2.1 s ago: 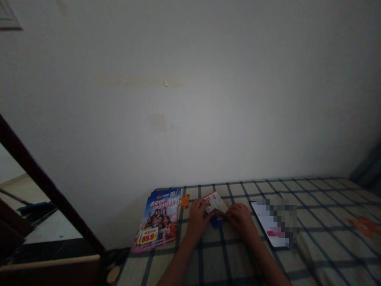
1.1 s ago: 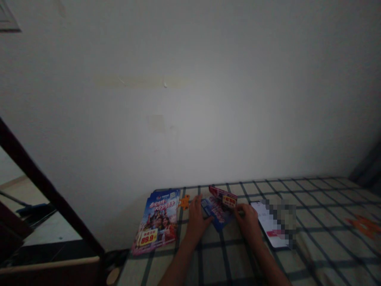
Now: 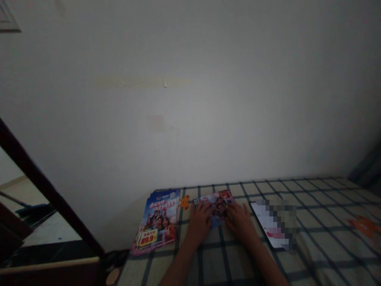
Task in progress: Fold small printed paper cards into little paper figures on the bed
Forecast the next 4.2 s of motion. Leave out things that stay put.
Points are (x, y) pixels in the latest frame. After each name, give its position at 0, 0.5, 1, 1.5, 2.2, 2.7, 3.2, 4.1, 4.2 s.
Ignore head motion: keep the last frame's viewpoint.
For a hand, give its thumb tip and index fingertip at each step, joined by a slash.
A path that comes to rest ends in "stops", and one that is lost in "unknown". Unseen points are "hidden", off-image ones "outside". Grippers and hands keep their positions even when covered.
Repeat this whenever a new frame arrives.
left hand: (208, 218)/(216, 209) (218, 227)/(217, 211) (214, 222)/(216, 211) (211, 217)/(212, 210) (203, 210)/(208, 203) (220, 230)/(214, 213) (216, 221)/(214, 217) (212, 214)/(209, 208) (211, 214)/(208, 205)
right hand: (229, 218)/(224, 210) (227, 217)/(226, 206) (229, 212)/(229, 203) (228, 216)/(228, 199) (224, 223)/(220, 214) (228, 227)/(221, 213) (226, 224)/(223, 216) (232, 216)/(229, 214) (232, 216)/(230, 211)

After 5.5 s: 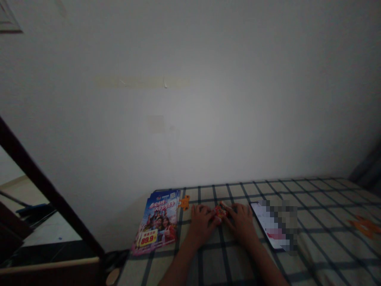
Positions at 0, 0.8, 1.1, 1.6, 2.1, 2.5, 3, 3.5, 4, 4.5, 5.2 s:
left hand: (219, 220)/(218, 214) (214, 220)/(217, 215) (213, 219)/(216, 216) (214, 220)/(214, 212) (215, 218)/(215, 206) (217, 219)/(214, 206) stops

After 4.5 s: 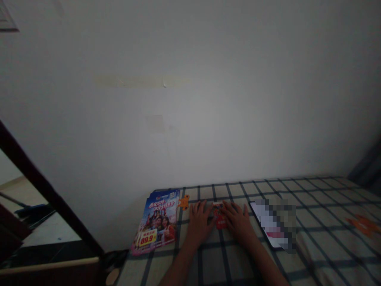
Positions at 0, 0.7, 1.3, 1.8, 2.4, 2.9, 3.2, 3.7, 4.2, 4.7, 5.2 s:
right hand: (226, 218)/(220, 208) (226, 218)/(219, 209) (225, 218)/(219, 209) (225, 218)/(219, 209) (226, 218)/(220, 209) (226, 217)/(221, 206) (229, 207)/(224, 203) (226, 204)/(222, 202) (226, 207)/(222, 204) (230, 213)/(222, 204) (233, 221)/(223, 204)

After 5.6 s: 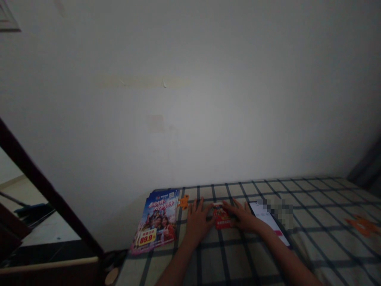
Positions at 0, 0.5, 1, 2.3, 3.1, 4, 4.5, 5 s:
left hand: (215, 218)/(212, 205) (220, 217)/(212, 204) (226, 219)/(221, 206) stops
right hand: (234, 226)/(223, 205) (233, 225)/(224, 208) (232, 223)/(225, 211) (228, 203)/(227, 203) (227, 201)/(225, 201) (231, 214)/(230, 216) (234, 224)/(233, 227) (233, 220)/(230, 220)

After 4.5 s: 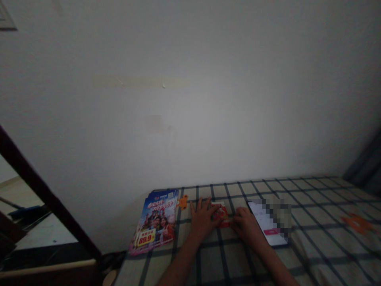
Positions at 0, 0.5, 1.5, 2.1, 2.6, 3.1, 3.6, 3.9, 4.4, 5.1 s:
right hand: (233, 224)/(232, 226) (232, 220)/(229, 219) (226, 202)/(224, 202) (226, 199)/(224, 199) (227, 205)/(225, 205) (229, 216)/(229, 218) (232, 225)/(231, 226) (232, 221)/(230, 220) (229, 214)/(227, 214) (225, 201)/(224, 201)

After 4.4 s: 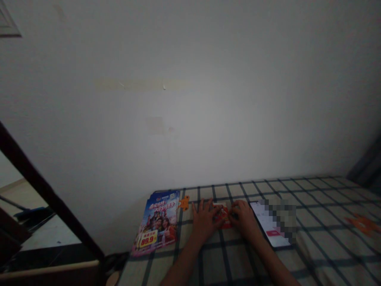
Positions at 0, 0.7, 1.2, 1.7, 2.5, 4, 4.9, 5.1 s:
colorful printed paper flyer: (223, 216) (223, 217) (224, 216) (223, 216) (224, 217) (219, 210) (223, 206) (223, 205)
left hand: (226, 220)/(222, 207) (225, 220)/(222, 207) (226, 221)/(222, 207) (226, 220)/(222, 207) (225, 220)/(222, 206) (209, 208)/(211, 202) (214, 214)/(214, 207) (215, 215)/(213, 207)
right hand: (231, 215)/(229, 215) (227, 202)/(226, 202) (228, 201)/(226, 201) (230, 208)/(228, 208) (235, 226)/(233, 227) (222, 222)/(222, 209) (234, 208)/(235, 210) (237, 207)/(238, 201)

